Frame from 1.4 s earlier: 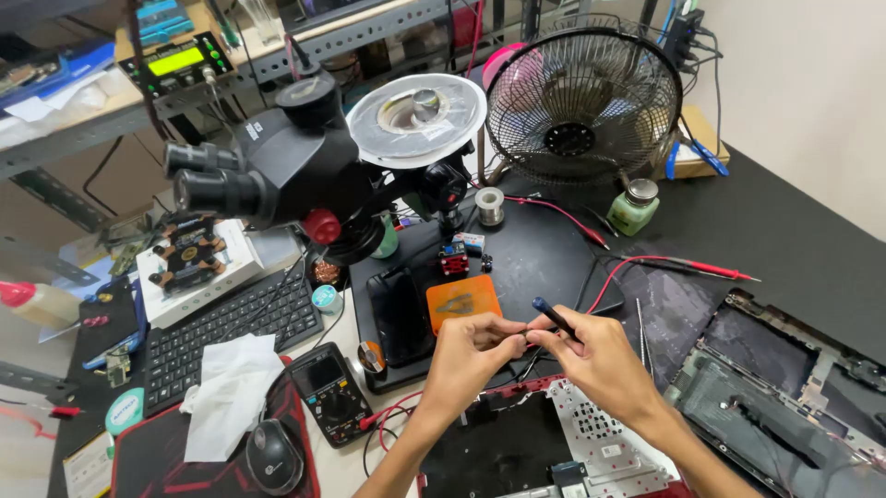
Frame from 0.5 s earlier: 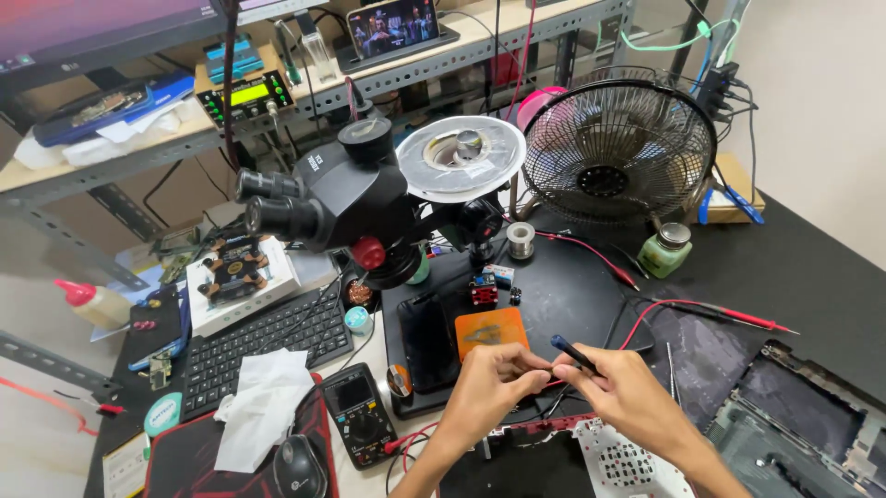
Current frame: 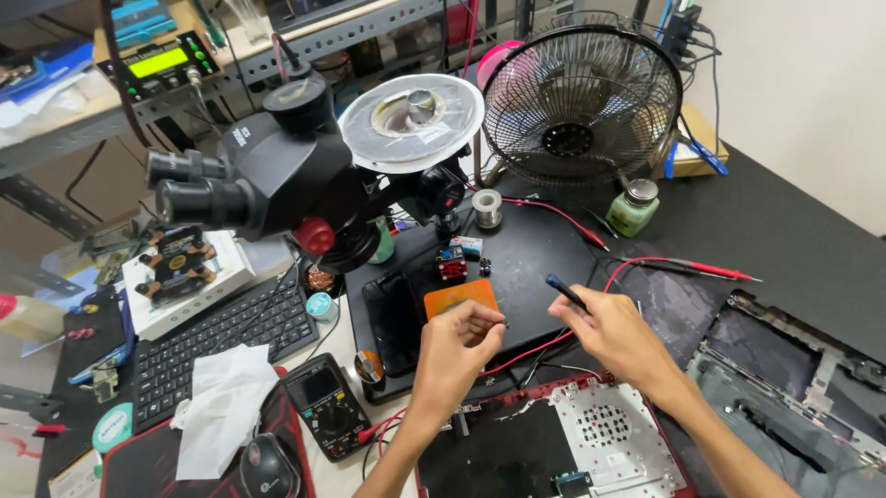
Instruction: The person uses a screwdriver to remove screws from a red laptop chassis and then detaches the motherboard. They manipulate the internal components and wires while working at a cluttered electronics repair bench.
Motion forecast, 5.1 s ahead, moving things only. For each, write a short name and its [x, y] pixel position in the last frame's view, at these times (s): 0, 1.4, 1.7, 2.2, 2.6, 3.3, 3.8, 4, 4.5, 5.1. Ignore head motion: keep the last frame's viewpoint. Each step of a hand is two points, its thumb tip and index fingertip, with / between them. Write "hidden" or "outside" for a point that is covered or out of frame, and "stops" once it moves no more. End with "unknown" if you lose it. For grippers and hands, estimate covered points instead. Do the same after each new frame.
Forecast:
black precision screwdriver with blue cap: [573, 297] [684, 270] [690, 277] [688, 280] [700, 285] [699, 281] [691, 285] [671, 288] [668, 290] [660, 295]
tiny screw: hidden hidden hidden hidden hidden hidden hidden [525, 325] [549, 329] [546, 331]
left hand: [501, 328]/[499, 323] [535, 298]/[537, 298] [525, 302]/[533, 297] [514, 302]/[526, 292] [513, 286]/[520, 278] [539, 294]/[545, 293] [533, 307]/[521, 303] [528, 326]/[518, 324] [542, 336]/[537, 324] [538, 328]/[535, 323]
right hand: [557, 307]/[560, 305] [682, 278]/[670, 252] [691, 279]/[681, 256] [688, 286]/[678, 260] [702, 286]/[694, 262] [703, 284]/[694, 260] [701, 283]/[698, 265] [692, 286]/[699, 264] [697, 289]/[700, 264] [693, 293]/[696, 266]

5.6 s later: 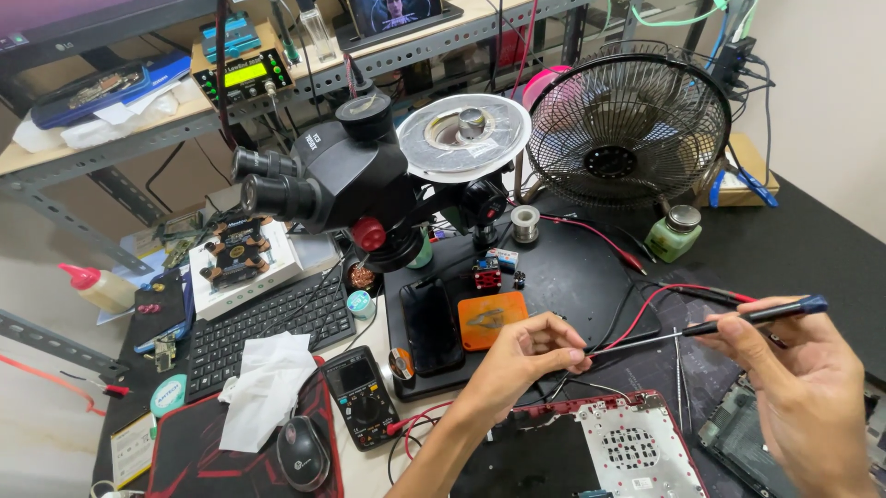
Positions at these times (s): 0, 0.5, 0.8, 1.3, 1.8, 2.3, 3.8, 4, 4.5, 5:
black precision screwdriver with blue cap: [706, 329] [693, 329] [668, 326] [568, 321] [523, 319] [479, 343] [455, 397] [455, 389] [453, 391] [460, 388]
tiny screw: [587, 354] [573, 371] [555, 375] [483, 376] [462, 369] [437, 397] hidden hidden hidden hidden
left hand: [579, 354]/[577, 347] [563, 342]/[563, 318] [472, 386]/[466, 371] [431, 413]/[428, 401] [433, 421]/[432, 403] [413, 435]/[433, 410] [429, 446]/[445, 432] [435, 445]/[450, 430] stops
right hand: [739, 325]/[739, 316] [725, 327]/[729, 295] [700, 324]/[705, 292] [582, 320]/[586, 293] [534, 321]/[534, 295] [495, 347]/[515, 300] [465, 406]/[466, 373] [452, 406]/[462, 368] [446, 405]/[462, 375] [465, 408]/[474, 379]

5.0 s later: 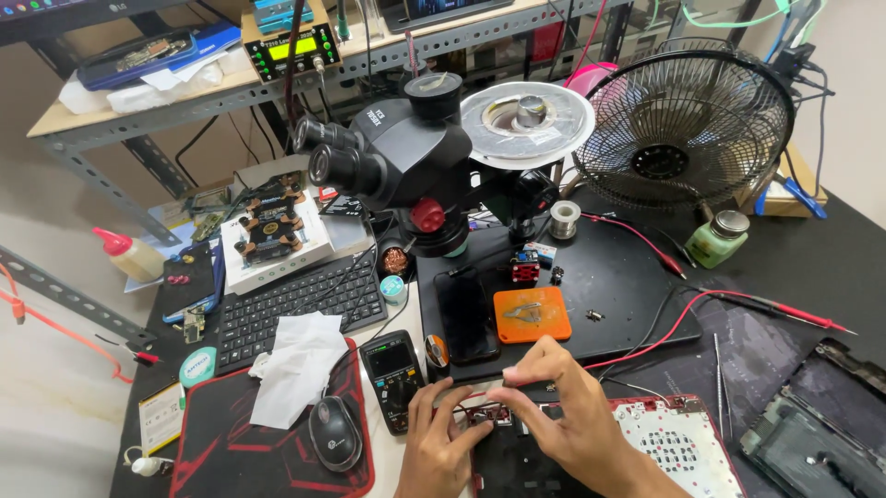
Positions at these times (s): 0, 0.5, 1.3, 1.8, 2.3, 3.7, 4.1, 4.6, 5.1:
black precision screwdriver with blue cap: [504, 382] [501, 381] [495, 392] [497, 394] [566, 372] [805, 331] [778, 337] [773, 339] [768, 342]
tiny screw: hidden hidden hidden hidden hidden hidden [617, 365] [641, 367] [640, 369]
left hand: [466, 436]/[486, 422] [459, 430]/[485, 423] [476, 438]/[485, 426] [471, 438]/[483, 426] [459, 424]/[482, 419] [621, 350]/[620, 341] [615, 365]/[610, 362] [635, 373]/[629, 363] [634, 367]/[629, 360]
right hand: [507, 402]/[520, 374] [507, 388]/[513, 358] [503, 403]/[502, 377] [504, 403]/[506, 380] [569, 386]/[598, 349] [844, 331]/outside [822, 334]/outside [818, 336]/outside [812, 338]/outside

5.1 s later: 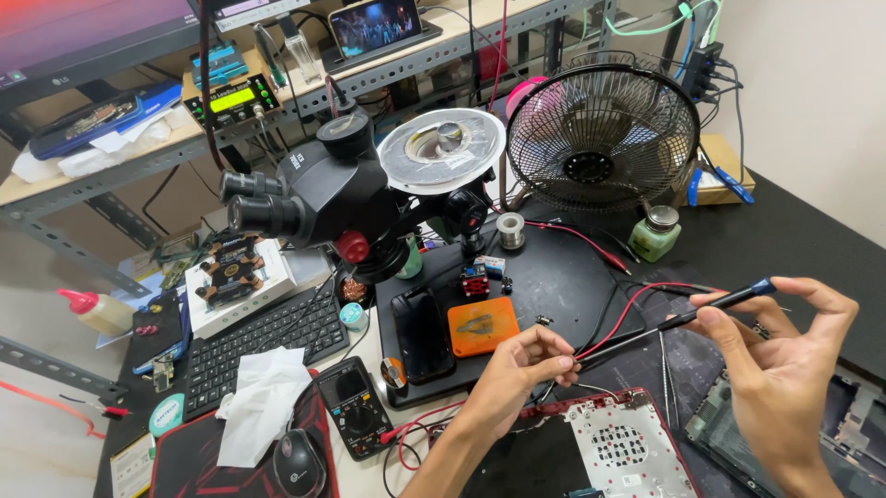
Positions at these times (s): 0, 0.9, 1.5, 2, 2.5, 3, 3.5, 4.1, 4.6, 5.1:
black precision screwdriver with blue cap: [678, 321] [691, 323] [682, 347] [669, 352] [657, 349] [651, 352] [659, 357] [650, 356] stops
left hand: [570, 358]/[567, 353] [579, 369]/[577, 360] [599, 409]/[614, 394] [592, 407]/[611, 402] [593, 421]/[619, 413] [596, 423]/[622, 413] [597, 423]/[623, 413] [589, 426]/[619, 409] [567, 332]/[572, 324] [567, 330]/[572, 324]
right hand: [713, 313]/[776, 292] [715, 315]/[783, 292] [691, 355]/[716, 318] [666, 368]/[696, 336] [666, 352]/[675, 326] [666, 349]/[669, 321] [662, 367]/[679, 345] [660, 363]/[670, 339] [648, 372]/[664, 338] [652, 371]/[666, 337]

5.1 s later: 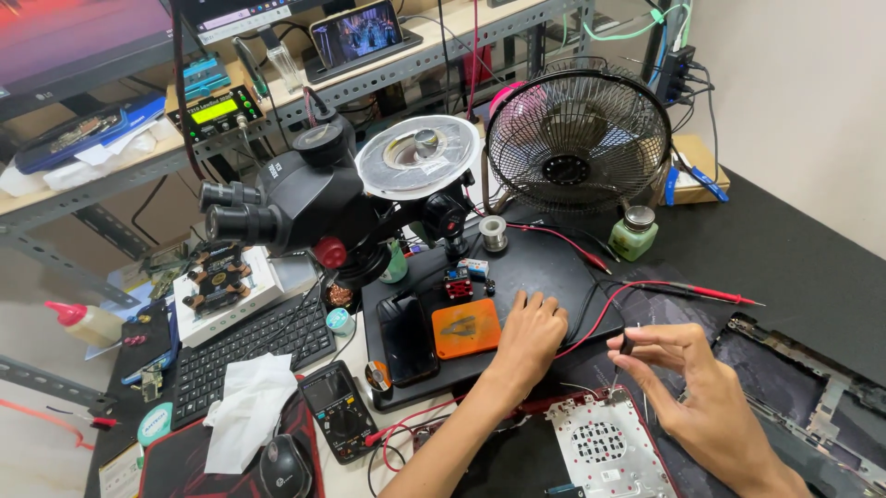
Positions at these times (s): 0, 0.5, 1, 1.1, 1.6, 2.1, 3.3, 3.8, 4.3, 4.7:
black precision screwdriver with blue cap: [623, 350] [626, 346] [628, 349] [629, 347] [643, 344] [671, 336] stops
left hand: [550, 329]/[555, 324] [550, 329]/[554, 324] [550, 332]/[555, 322] [553, 329]/[554, 323] [558, 351]/[546, 345] [559, 349]/[566, 355] stops
right hand: [628, 367]/[641, 333] [630, 365]/[645, 330] [630, 367]/[647, 325] [630, 364]/[649, 322] [650, 357]/[684, 315] [694, 339]/[717, 310] [706, 336]/[737, 310] stops

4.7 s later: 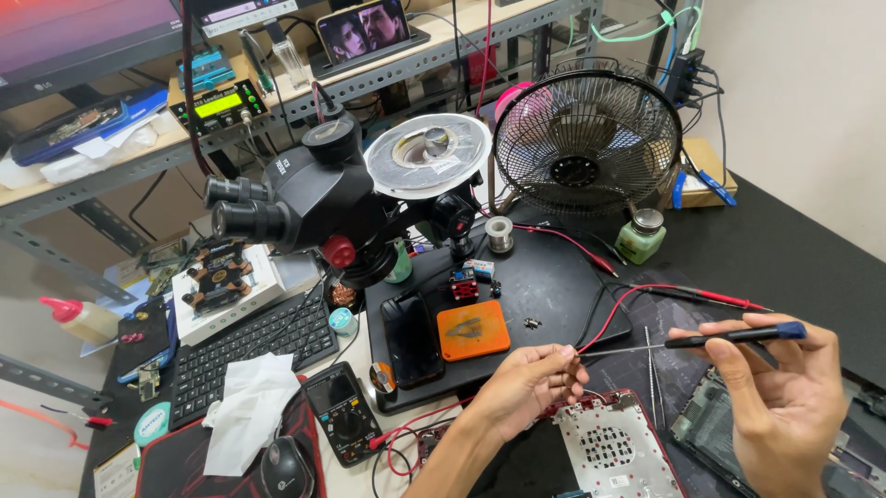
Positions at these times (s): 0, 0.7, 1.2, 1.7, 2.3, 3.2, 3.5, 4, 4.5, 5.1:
black precision screwdriver with blue cap: [689, 342] [688, 341] [647, 342] [490, 350] [420, 382] [410, 405] [409, 404] [422, 395] [410, 405] [410, 407]
tiny screw: [577, 356] [577, 355] [535, 370] [428, 401] [405, 432] hidden hidden hidden hidden hidden
left hand: [569, 346]/[575, 364] [568, 350]/[573, 365] [512, 361]/[521, 355] [385, 422]/[387, 413] [390, 454]/[404, 436] [402, 462]/[419, 443] stops
right hand: [724, 344]/[757, 318] [719, 343]/[751, 316] [676, 343]/[700, 305] [511, 350]/[541, 307] [436, 386]/[431, 346] [410, 425]/[413, 380] [402, 420]/[410, 383] [421, 410]/[426, 380] [416, 405]/[413, 390] [416, 406]/[415, 389]

